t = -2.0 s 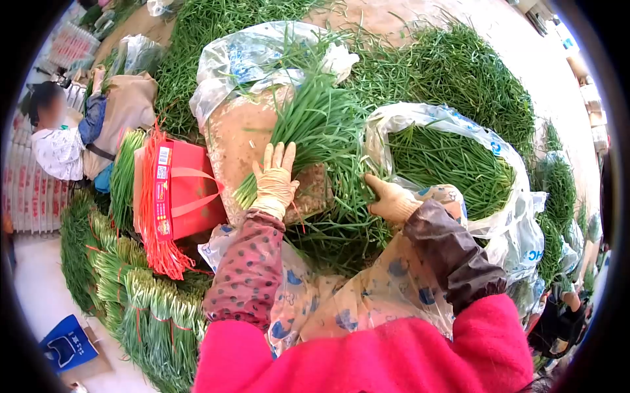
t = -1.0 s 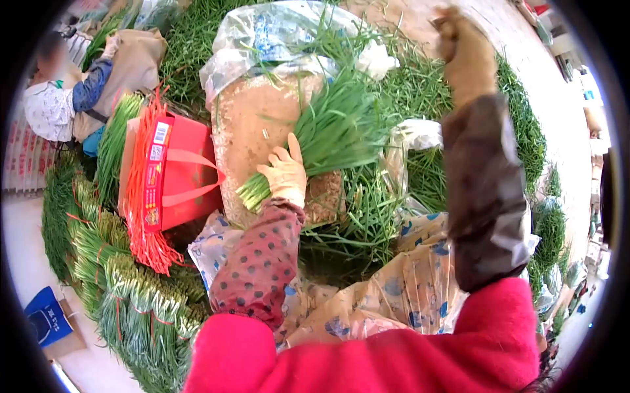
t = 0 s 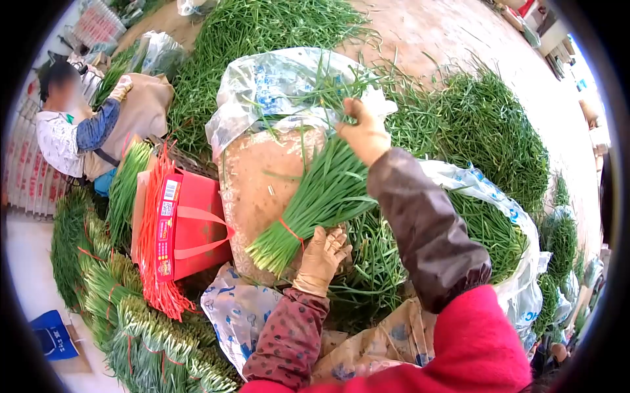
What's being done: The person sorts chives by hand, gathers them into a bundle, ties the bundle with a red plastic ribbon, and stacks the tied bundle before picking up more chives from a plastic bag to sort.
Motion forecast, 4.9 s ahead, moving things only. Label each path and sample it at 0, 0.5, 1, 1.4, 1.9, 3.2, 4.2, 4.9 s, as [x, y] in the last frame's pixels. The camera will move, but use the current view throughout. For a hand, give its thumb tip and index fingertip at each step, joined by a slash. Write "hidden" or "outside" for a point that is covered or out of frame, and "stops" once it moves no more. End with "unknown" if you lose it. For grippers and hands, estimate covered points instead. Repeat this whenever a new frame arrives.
chive bundle tied with red ribbon: [317, 201] [316, 199] [308, 207] [318, 212] [277, 251] outside [84, 325] [85, 305]
left hand: [315, 229]/[331, 228] [294, 211]/[311, 213] [286, 213]/[289, 212] [268, 240]/[292, 209] [227, 267]/[237, 236] outside [91, 340]/[73, 321] [87, 323]/[76, 306]
right hand: [335, 123]/[346, 103] [343, 118]/[337, 119] [335, 178]/[322, 134] [321, 222]/[317, 205] [409, 316]/[411, 295] outside [359, 331]/[361, 316] [374, 316]/[377, 306]

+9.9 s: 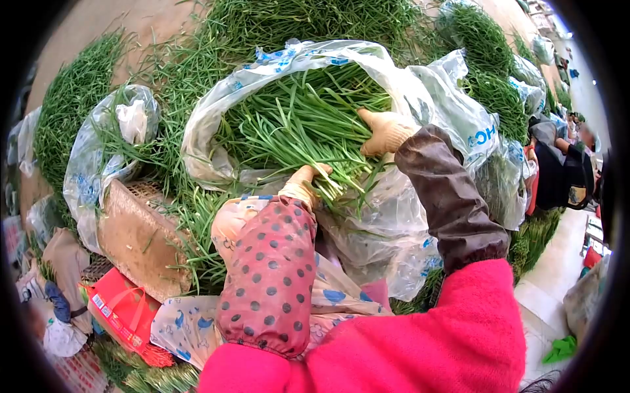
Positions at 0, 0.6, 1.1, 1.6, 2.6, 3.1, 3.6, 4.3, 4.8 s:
untied bunch of chives: [293, 142] [290, 142] [297, 135] [298, 140] [292, 146] [290, 143] [215, 162] [157, 283] [135, 317]
left hand: [328, 166]/[326, 169] [321, 177]/[322, 177] [319, 152]/[328, 155] [319, 155]/[322, 159] [311, 168]/[315, 175] [308, 170]/[312, 177] [196, 244]/[226, 230] [189, 307]/[198, 296] [197, 356]/[183, 332]
right hand: [367, 150]/[363, 112] [333, 196]/[348, 135] [320, 197]/[330, 162] [347, 167]/[356, 162] [355, 176]/[349, 148] [357, 159]/[358, 130] [342, 141]/[340, 123] [318, 161]/[313, 107] [177, 348]/[167, 318]

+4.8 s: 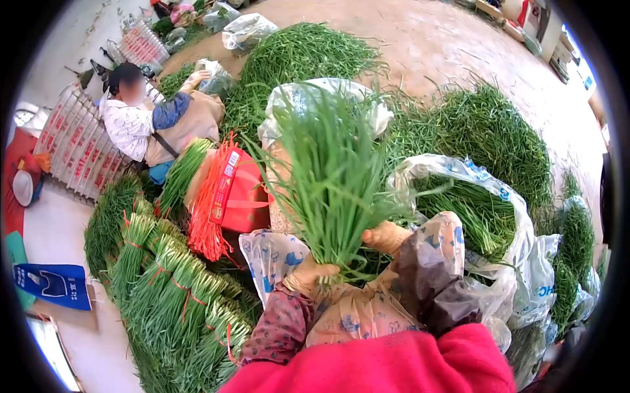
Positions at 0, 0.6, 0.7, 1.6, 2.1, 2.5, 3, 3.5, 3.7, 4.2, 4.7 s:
untied bunch of chives: [330, 192] [308, 116] [303, 119] [299, 161] [314, 176] [336, 193] [335, 233] [336, 240] [337, 264] [307, 271] [313, 272]
left hand: [335, 262]/[339, 240] [329, 212]/[314, 184] [321, 203]/[309, 180] [309, 178]/[312, 165] [292, 235]/[295, 213] [340, 239]/[364, 233] [338, 252]/[358, 239] [318, 303]/[327, 283] [317, 318]/[321, 298] [295, 326]/[300, 308] [296, 330]/[298, 307]
right hand: [358, 235]/[346, 221] [322, 201]/[322, 184] [316, 201]/[315, 180] [292, 183]/[299, 171] [309, 171]/[322, 159] [331, 198]/[328, 179] [359, 316]/[334, 312] [422, 208]/[378, 206] [395, 200]/[386, 203] [429, 188]/[418, 189] [383, 229]/[380, 223]

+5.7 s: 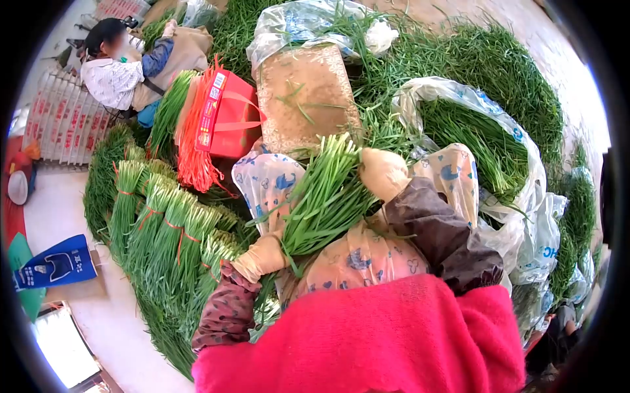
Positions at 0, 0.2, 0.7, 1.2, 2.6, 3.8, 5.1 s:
untied bunch of chives: [320, 201] [317, 207] [311, 203] [310, 204] [293, 193] [288, 193] [307, 200]
left hand: [293, 257]/[296, 216] [285, 262]/[295, 243] [287, 257]/[294, 238] stops
right hand: [363, 168]/[368, 165] [391, 137]/[389, 139] [336, 174]/[348, 148] [331, 157]/[331, 159] [374, 158]/[382, 163] [372, 164]/[381, 155] [359, 197]/[355, 178]

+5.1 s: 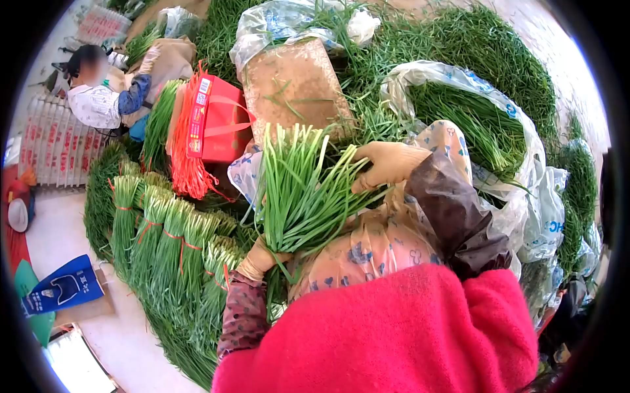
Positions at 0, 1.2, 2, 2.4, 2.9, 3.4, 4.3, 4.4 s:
untied bunch of chives: [303, 196] [319, 205] [323, 209] [323, 207] [318, 207] [298, 196] [303, 202] [305, 200]
left hand: [292, 257]/[291, 233] [289, 263]/[291, 234] [288, 276]/[298, 237] [285, 272]/[298, 240] [293, 261]/[304, 240] [262, 242]/[276, 213] [269, 234]/[284, 210] [269, 233]/[283, 209]
right hand: [355, 187]/[349, 168] [356, 148]/[352, 152] [376, 110]/[373, 114] [342, 160]/[331, 145] [341, 156]/[334, 141] [319, 156]/[306, 147] [349, 120]/[348, 116] [355, 123]/[351, 116]

